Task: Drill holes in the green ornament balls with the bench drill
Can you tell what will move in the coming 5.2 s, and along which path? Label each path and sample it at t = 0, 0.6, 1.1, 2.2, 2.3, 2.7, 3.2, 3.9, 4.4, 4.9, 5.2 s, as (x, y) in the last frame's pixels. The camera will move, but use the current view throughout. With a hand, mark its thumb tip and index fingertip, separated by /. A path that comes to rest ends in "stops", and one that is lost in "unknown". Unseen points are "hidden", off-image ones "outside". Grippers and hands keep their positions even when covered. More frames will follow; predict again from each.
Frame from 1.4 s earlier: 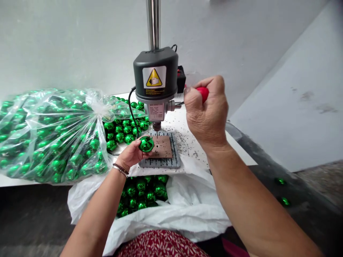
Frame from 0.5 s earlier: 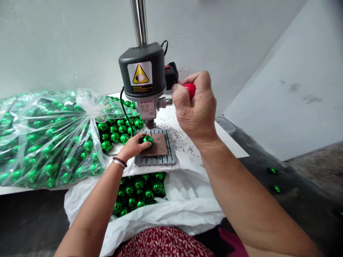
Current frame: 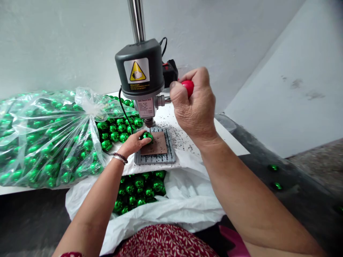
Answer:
drill feed lever with red knob: (187, 88) (187, 87) (189, 99) (188, 107) (189, 79) (190, 74) (190, 78) (187, 80) (187, 81) (187, 100) (187, 109)
green ornament ball: (147, 138) (152, 139) (153, 140) (154, 139) (152, 140) (148, 192) hidden hidden hidden hidden hidden
green ornament ball: hidden hidden hidden hidden hidden (124, 139) (128, 140) (146, 137) (152, 140) stops
left hand: (150, 138)/(149, 132) (156, 145)/(152, 133) (157, 145)/(154, 133) (157, 145)/(155, 136) (156, 146)/(153, 137) (123, 139)/(124, 132) (130, 137)/(129, 135) (151, 138)/(147, 133) (155, 145)/(151, 132) (157, 145)/(153, 134) (157, 146)/(153, 134)
right hand: (174, 81)/(179, 86) (173, 80)/(178, 86) (174, 91)/(181, 97) (176, 99)/(180, 103) (173, 80)/(179, 87) (175, 74)/(179, 77) (174, 76)/(181, 79) (172, 73)/(180, 81) (171, 72)/(179, 81) (176, 95)/(181, 100) (177, 105)/(180, 108)

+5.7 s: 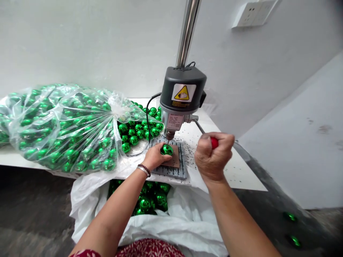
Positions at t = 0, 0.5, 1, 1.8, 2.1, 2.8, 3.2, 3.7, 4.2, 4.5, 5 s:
drill feed lever with red knob: (213, 143) (227, 105) (226, 106) (225, 110) (224, 111) (223, 112) (225, 87) (223, 83) (225, 116) (220, 129) (213, 143)
green ornament ball: (167, 150) (154, 169) hidden hidden hidden hidden hidden hidden hidden hidden hidden
green ornament ball: hidden hidden (139, 140) (160, 148) (162, 148) (161, 147) (162, 147) (167, 150) stops
left hand: (171, 158)/(168, 147) (152, 149)/(150, 143) (141, 145)/(139, 136) (164, 152)/(160, 144) (166, 152)/(162, 143) (165, 150)/(162, 147) (167, 151)/(163, 147) (171, 156)/(169, 146) (171, 157)/(170, 149) stops
right hand: (204, 134)/(207, 137) (212, 102)/(217, 104) (210, 99)/(217, 105) (213, 102)/(214, 107) (213, 104)/(213, 108) (213, 104)/(214, 109) (213, 82)/(224, 91) (213, 76)/(222, 85) (212, 110)/(218, 116) (211, 124)/(213, 127) (203, 136)/(205, 138)

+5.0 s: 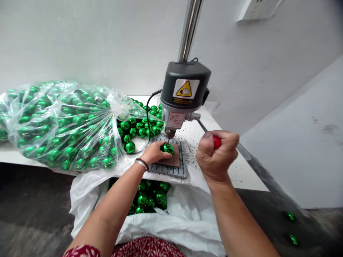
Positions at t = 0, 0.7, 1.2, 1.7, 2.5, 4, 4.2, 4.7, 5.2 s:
drill feed lever with red knob: (216, 142) (234, 95) (233, 97) (232, 95) (232, 95) (225, 124) (224, 129) (217, 140) (232, 99)
green ornament ball: (167, 149) (162, 172) hidden hidden hidden hidden hidden hidden hidden
green ornament ball: (130, 148) (130, 148) (133, 146) (161, 146) (167, 149) (167, 149) (168, 149) (167, 149) (164, 149)
left hand: (171, 156)/(170, 148) (162, 169)/(161, 153) (133, 152)/(134, 142) (164, 146)/(160, 143) (170, 155)/(167, 144) (171, 154)/(168, 144) (171, 155)/(169, 145) stops
right hand: (206, 134)/(208, 136) (219, 91)/(223, 95) (219, 90)/(223, 98) (216, 89)/(225, 94) (217, 87)/(227, 94) (213, 116)/(219, 120) (213, 121)/(216, 125) (207, 132)/(210, 134) (217, 95)/(221, 103)

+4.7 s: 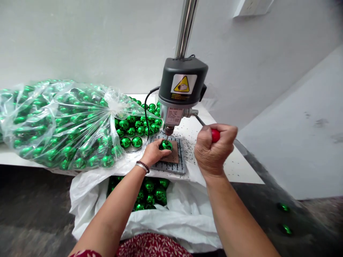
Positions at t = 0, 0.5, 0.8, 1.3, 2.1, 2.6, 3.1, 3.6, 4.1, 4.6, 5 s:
drill feed lever with red knob: (214, 135) (229, 94) (231, 92) (231, 95) (232, 99) (228, 100) (228, 100) (227, 102) (227, 108) (222, 123) (216, 135)
green ornament ball: (166, 146) (163, 147) (158, 160) (150, 181) hidden hidden hidden hidden hidden hidden hidden
green ornament ball: (137, 142) (137, 142) (137, 142) (137, 142) (143, 139) (158, 145) (163, 144) (165, 145) stops
left hand: (170, 152)/(167, 142) (168, 153)/(166, 144) (161, 169)/(162, 153) (152, 170)/(152, 154) (145, 139)/(144, 130) (161, 143)/(157, 137) (166, 147)/(162, 139) (167, 151)/(165, 138) (170, 150)/(167, 142) (170, 151)/(168, 145) (170, 151)/(168, 145)
right hand: (205, 127)/(208, 129) (215, 90)/(218, 98) (216, 88)/(221, 93) (219, 91)/(222, 97) (215, 94)/(223, 98) (213, 93)/(219, 98) (215, 89)/(221, 98) (213, 91)/(217, 98) (213, 98)/(218, 105) (210, 116)/(214, 119) (205, 127)/(209, 130)

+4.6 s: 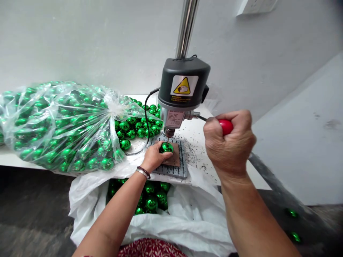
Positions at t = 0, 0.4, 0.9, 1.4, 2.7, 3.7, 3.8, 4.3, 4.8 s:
drill feed lever with red knob: (225, 127) (219, 139) (220, 140) (235, 97) (232, 101) (229, 112) (229, 114) (224, 129) (216, 142)
green ornament ball: (167, 148) (167, 148) (167, 149) (152, 176) hidden hidden hidden hidden hidden
green ornament ball: (125, 145) (125, 145) (125, 145) (125, 145) (159, 147) (167, 148) stops
left hand: (171, 154)/(169, 148) (171, 154)/(168, 147) (171, 153)/(168, 148) (147, 151)/(148, 144) (165, 150)/(162, 142) (173, 154)/(170, 144) (172, 154)/(170, 144) (172, 154)/(169, 144) (173, 154)/(170, 148)
right hand: (212, 119)/(217, 123) (207, 131)/(211, 133) (207, 131)/(211, 133) (218, 96)/(224, 98) (216, 93)/(224, 100) (215, 102)/(217, 108) (214, 105)/(218, 110) (210, 120)/(217, 124) (204, 134)/(208, 136)

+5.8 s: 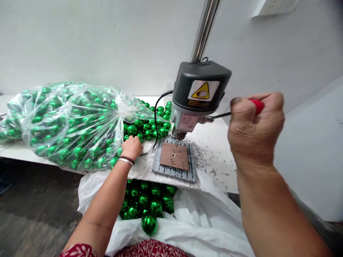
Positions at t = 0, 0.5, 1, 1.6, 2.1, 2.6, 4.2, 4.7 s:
drill feed lever with red knob: (257, 106) (256, 109) (254, 111) (253, 114) (252, 121) (245, 136) (259, 107) (257, 112)
green ornament ball: (139, 139) (155, 141) (167, 146) (172, 151) (174, 151) (174, 151) (164, 164) (149, 211)
left hand: (140, 145)/(139, 142) (155, 137)/(156, 134) (174, 150)/(171, 143) (177, 157)/(176, 144) (180, 156)/(176, 145) (180, 157)/(177, 147) (167, 175)/(166, 157) (145, 150)/(142, 142)
right hand: (234, 100)/(242, 104) (233, 103)/(243, 107) (234, 103)/(243, 108) (239, 105)/(238, 110) (235, 111)/(240, 117) (231, 125)/(237, 130) (238, 103)/(245, 107) (238, 108)/(245, 109)

